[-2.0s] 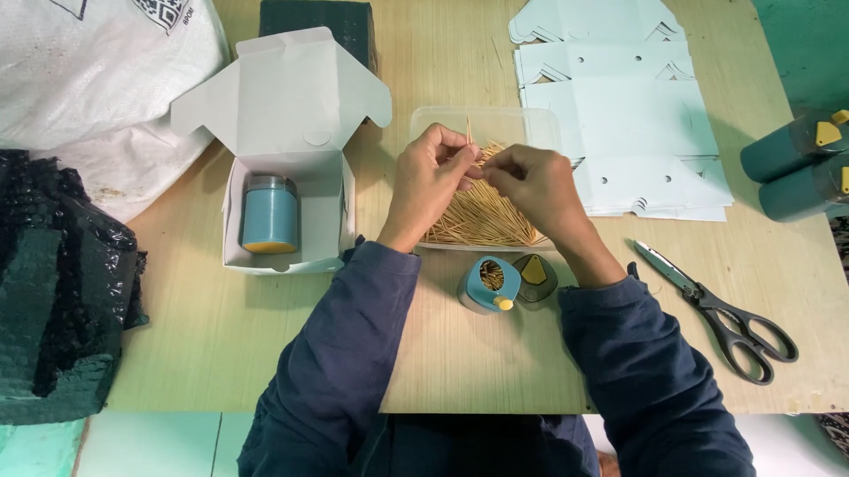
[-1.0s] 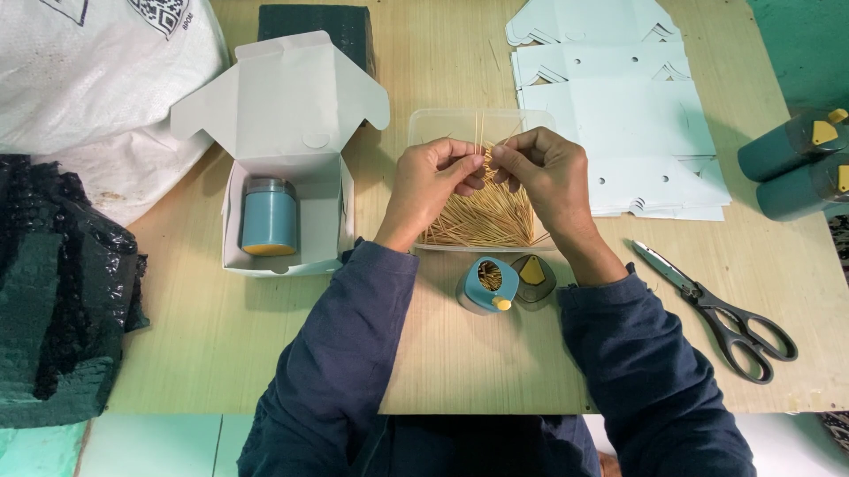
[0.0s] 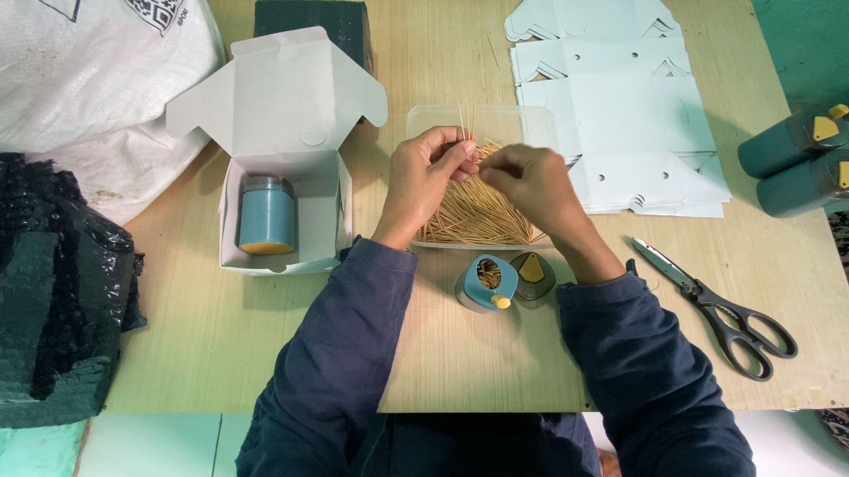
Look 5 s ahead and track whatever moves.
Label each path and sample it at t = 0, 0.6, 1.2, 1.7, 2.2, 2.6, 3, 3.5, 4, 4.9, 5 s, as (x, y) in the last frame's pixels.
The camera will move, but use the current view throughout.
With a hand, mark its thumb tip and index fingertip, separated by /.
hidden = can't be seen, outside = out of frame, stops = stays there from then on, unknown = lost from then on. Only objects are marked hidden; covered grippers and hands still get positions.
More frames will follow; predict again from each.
small bunch of toothpicks: (468, 136) (471, 135) (487, 155) (499, 141) (545, 198) (535, 257) (501, 268) (494, 273) hidden hidden hidden
left hand: (471, 143)/(475, 142) (474, 146)/(477, 143) (490, 167)/(491, 162) (493, 162)/(495, 159) (528, 226)/(536, 219) (527, 271)/(526, 269) (492, 269)/(479, 277) (461, 251)/(461, 271) (471, 255)/(468, 262) (460, 187)/(466, 194) (457, 194)/(457, 198)
right hand: (483, 173)/(482, 166) (486, 165)/(487, 162) (499, 140)/(504, 137) (517, 128)/(521, 110) (570, 187)/(577, 162) (554, 253)/(553, 238) (504, 260)/(510, 249) (498, 263)/(502, 262) (499, 273)/(502, 268) (530, 130)/(496, 130) (522, 130)/(491, 129)

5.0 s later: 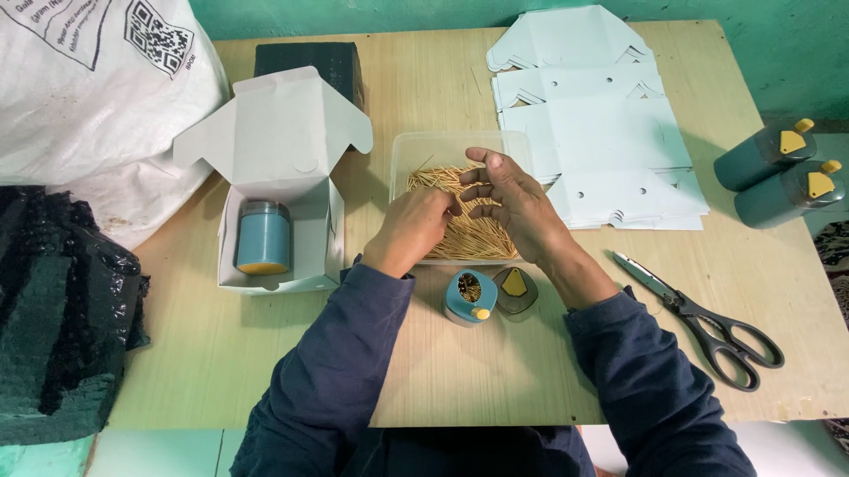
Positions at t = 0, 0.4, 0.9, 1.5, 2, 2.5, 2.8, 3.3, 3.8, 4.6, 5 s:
small bunch of toothpicks: hidden hidden (464, 182) (481, 166) (506, 143) (462, 168) (466, 164) (483, 153) (494, 149) (457, 170) (464, 166)
left hand: (446, 215)/(447, 219) (430, 215)/(429, 222) (457, 186)/(460, 179) (458, 215)/(462, 208) (448, 191)/(447, 185) (458, 188)/(457, 172) (459, 195)/(460, 140) (460, 230)/(459, 229) (457, 198)/(457, 194) (450, 171)/(446, 149) (445, 167)/(436, 135)
right hand: (496, 155)/(472, 154) (482, 157)/(464, 154) (473, 175)/(469, 159) (486, 155)/(474, 165) (495, 155)/(492, 153) (453, 188)/(459, 181) (458, 178)/(464, 181) (475, 165)/(471, 162) (482, 158)/(481, 165) (456, 187)/(461, 187) (465, 180)/(469, 183)

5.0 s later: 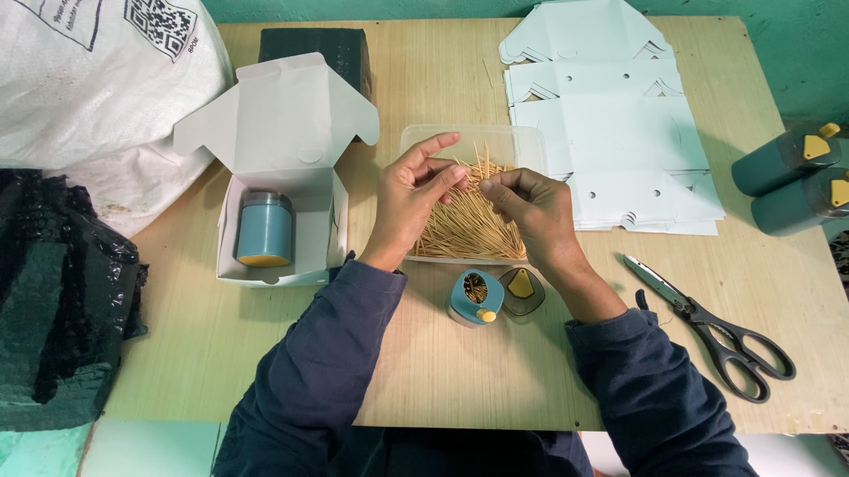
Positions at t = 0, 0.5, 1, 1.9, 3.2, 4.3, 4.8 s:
small bunch of toothpicks: (483, 170) (479, 171) (474, 171) (474, 174) (461, 168) (487, 234) (484, 276)
left hand: (464, 171)/(455, 136) (463, 167)/(454, 132) (475, 183)/(477, 175) (475, 184)/(476, 183) (471, 175)/(471, 178) (489, 250)/(483, 254) (496, 288)/(458, 301)
right hand: (483, 184)/(487, 187) (478, 188)/(483, 192) (475, 189)/(480, 191) (476, 189)/(478, 193) (469, 201)/(475, 193) (500, 228)/(499, 205) (495, 277)/(483, 265)

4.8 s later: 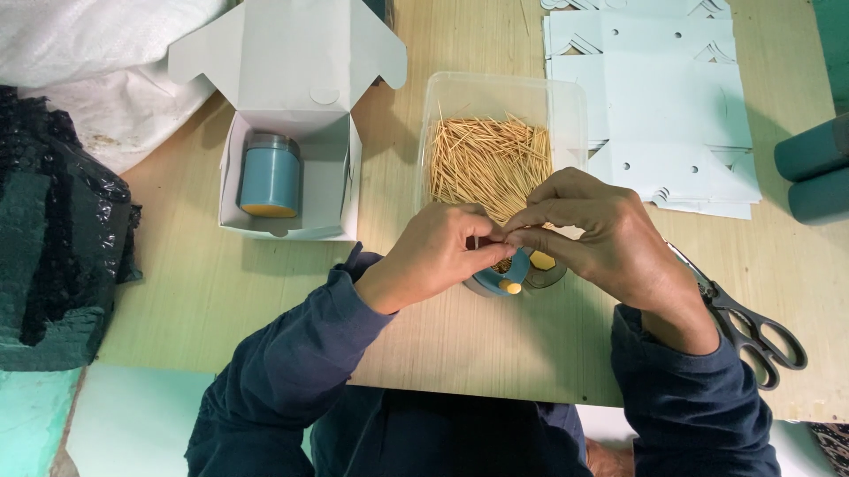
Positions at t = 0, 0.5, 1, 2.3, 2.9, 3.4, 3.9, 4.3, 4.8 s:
small bunch of toothpicks: (504, 237) (495, 251) (495, 257) hidden hidden hidden hidden hidden hidden
small bunch of toothpicks: hidden hidden hidden hidden (509, 136) (513, 127) (548, 108) (556, 97) (548, 93)
left hand: (514, 251)/(472, 261) (490, 247)/(487, 258) (476, 257)/(483, 259) (470, 160)/(477, 158) (504, 141)/(511, 134) (520, 124)/(515, 113) (489, 155)/(485, 146) (485, 143)/(483, 146) (497, 119)/(499, 106)
right hand: (518, 238)/(506, 225) (512, 252)/(495, 245) (504, 258)/(501, 253) (580, 98)/(532, 95) (601, 94)/(570, 84) (511, 141)/(509, 128) (548, 110)/(543, 108) (548, 104)/(552, 102) (539, 109)/(539, 97)

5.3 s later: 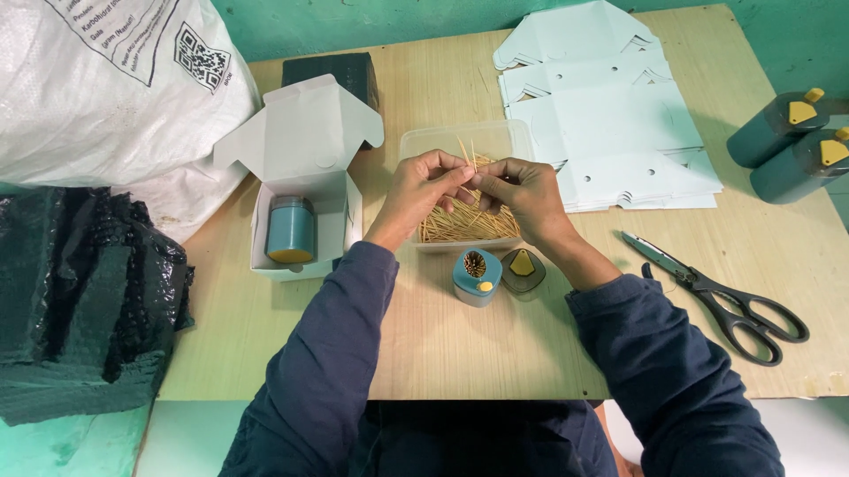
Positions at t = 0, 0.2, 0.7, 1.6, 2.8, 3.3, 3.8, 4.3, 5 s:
small bunch of toothpicks: (471, 162) (474, 164) (474, 163) (490, 149) (455, 158) (479, 213) (490, 234) (502, 263) hidden
left hand: (473, 170)/(470, 170) (470, 169)/(469, 170) (475, 182)/(476, 177) (469, 180)/(467, 181) (466, 164)/(462, 161) (490, 224)/(486, 226) (504, 254)/(497, 246) (504, 271)/(505, 262) (543, 323)/(545, 291)
right hand: (473, 178)/(476, 176) (476, 174)/(478, 176) (472, 174)/(476, 175) (485, 158)/(489, 158) (455, 189)/(460, 183) (477, 243)/(501, 223) (491, 222)/(492, 209) (500, 253)/(504, 247) (563, 304)/(567, 299)

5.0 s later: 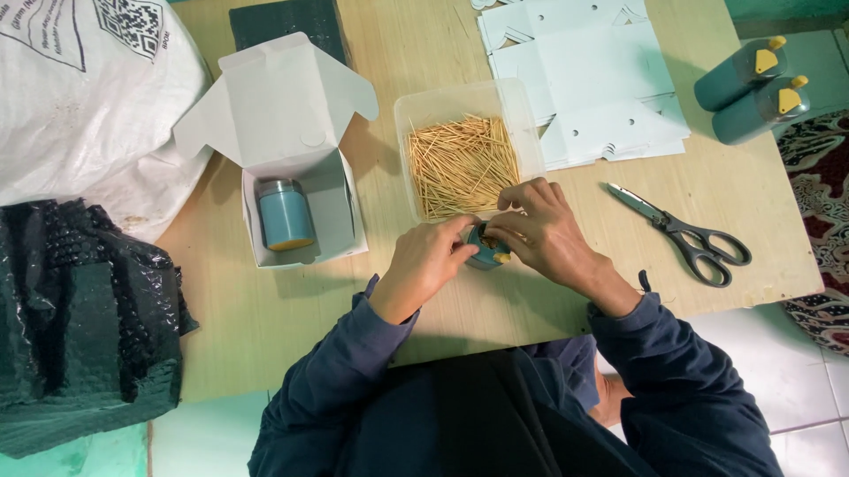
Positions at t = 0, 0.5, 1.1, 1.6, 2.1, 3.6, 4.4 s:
small bunch of toothpicks: hidden hidden hidden hidden (430, 133) (479, 136) (469, 137)
left hand: (473, 246)/(476, 221) (479, 274)/(484, 250) (440, 167)/(451, 148) (460, 162)/(466, 150) (436, 146)/(438, 135) (484, 147)/(482, 146) (472, 151)/(473, 146)
right hand: (488, 229)/(491, 224) (495, 260)/(500, 259) (460, 182)/(459, 176) (483, 148)/(480, 146) (468, 155)/(469, 158) (481, 131)/(478, 129) (498, 140)/(496, 137)

